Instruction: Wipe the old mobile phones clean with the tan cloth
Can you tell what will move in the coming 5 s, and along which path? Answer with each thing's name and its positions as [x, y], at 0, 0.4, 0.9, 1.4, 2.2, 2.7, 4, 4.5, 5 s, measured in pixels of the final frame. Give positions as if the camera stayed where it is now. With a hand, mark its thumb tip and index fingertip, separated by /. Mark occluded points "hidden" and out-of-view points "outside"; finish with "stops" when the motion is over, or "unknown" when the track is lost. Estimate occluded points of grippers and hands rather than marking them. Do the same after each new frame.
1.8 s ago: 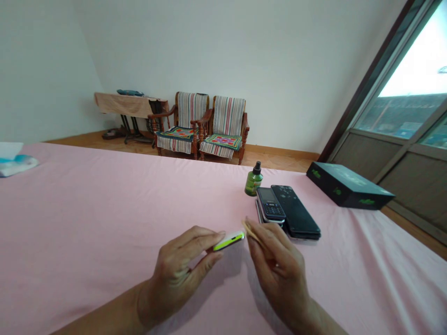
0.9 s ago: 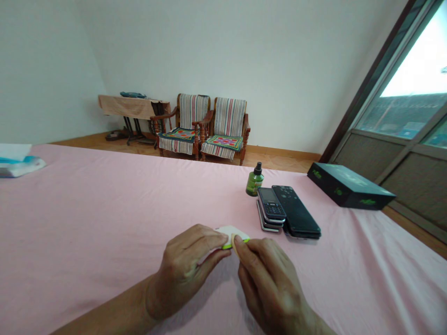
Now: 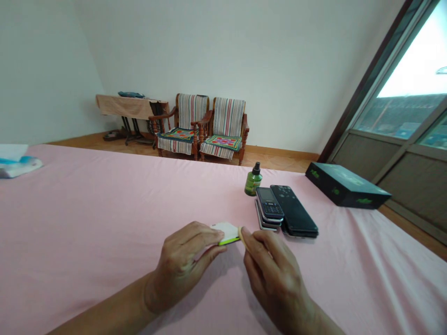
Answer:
white phone with lime-green edge: [226, 234] [225, 233] [229, 245] [225, 239] [224, 239] [224, 236] [224, 242] stops
tan cloth: [242, 234] [232, 241] [245, 242] [240, 252] [227, 217] [229, 256] [223, 221] stops
left hand: [223, 244]/[227, 241] [220, 244]/[224, 240] [224, 269]/[223, 280] [227, 268]/[220, 284] [223, 263]/[220, 278] [222, 264]/[227, 274] stops
right hand: [249, 248]/[238, 230] [249, 253]/[235, 237] [250, 245]/[238, 247] [237, 254]/[232, 267] [228, 216]/[223, 223] [236, 261]/[227, 273] [228, 222]/[221, 227] [228, 221]/[221, 225] [228, 219]/[221, 224]

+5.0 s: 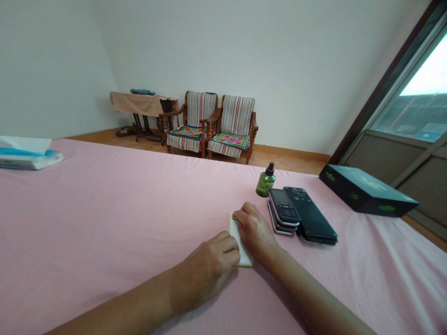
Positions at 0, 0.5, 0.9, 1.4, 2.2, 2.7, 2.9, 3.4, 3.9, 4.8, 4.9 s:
white phone with lime-green edge: [239, 243] [239, 244] [239, 243] [241, 242] [237, 231] [239, 233] [239, 235] [239, 233] [239, 238] [240, 248] [241, 248]
tan cloth: [235, 219] [236, 220] [237, 221] [237, 221] [240, 246] [242, 268] [244, 264] [240, 270] [250, 246] [258, 230] [257, 229]
left hand: [237, 264]/[240, 276] [237, 263]/[240, 277] [236, 264]/[240, 276] [236, 264]/[238, 276] [239, 264]/[241, 273] [237, 269]/[244, 243] [241, 279]/[243, 243] [240, 271]/[244, 244] [240, 268]/[242, 254] [228, 274]/[230, 275] [225, 273]/[230, 275]
right hand: [241, 219]/[233, 223] [240, 220]/[233, 224] [241, 222]/[232, 223] [241, 222]/[230, 223] [241, 243]/[233, 252] [248, 273]/[240, 284] [246, 263]/[233, 268] [243, 269]/[234, 278] [253, 249]/[241, 253] [256, 230]/[246, 230] [256, 230]/[246, 230]

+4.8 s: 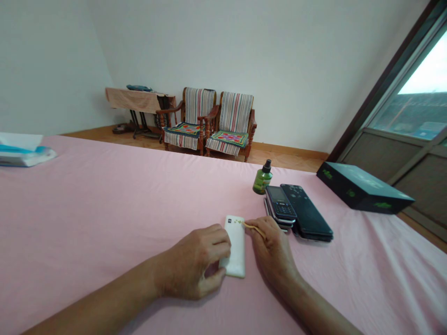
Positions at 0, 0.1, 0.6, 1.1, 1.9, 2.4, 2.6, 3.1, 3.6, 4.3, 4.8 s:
tan cloth: [254, 228] [253, 227] [245, 249] [245, 229] [240, 233] [235, 233] [230, 238] [230, 251] [236, 242] [246, 224] [242, 242]
left hand: [222, 273]/[224, 274] [219, 271]/[224, 274] [224, 254]/[230, 267] [225, 254]/[229, 266] [225, 263]/[231, 251] [226, 262]/[236, 231] [230, 270]/[238, 232] [231, 288]/[240, 232] [231, 288]/[243, 228] [230, 289]/[238, 233] [230, 288]/[239, 233]
right hand: [251, 228]/[242, 228] [251, 228]/[242, 228] [249, 254]/[242, 257] [248, 232]/[236, 230] [245, 237]/[232, 235] [242, 241]/[227, 234] [239, 245]/[222, 237] [238, 255]/[223, 254] [230, 253]/[216, 250] [250, 227]/[238, 222] [250, 245]/[236, 248]

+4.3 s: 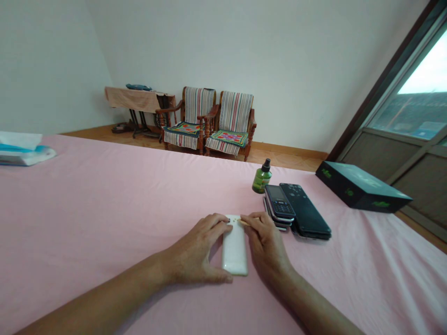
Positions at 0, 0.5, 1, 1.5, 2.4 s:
tan cloth: [245, 222] [241, 240] [247, 234] [256, 231] [257, 231]
left hand: [229, 286]/[237, 231] [229, 285]/[238, 232] [232, 282]/[241, 234] [234, 281]/[244, 238] [232, 270]/[239, 241]
right hand: [249, 226]/[237, 220] [249, 243]/[235, 246] [251, 238]/[239, 238] [253, 229]/[244, 226] [256, 228]/[246, 223]

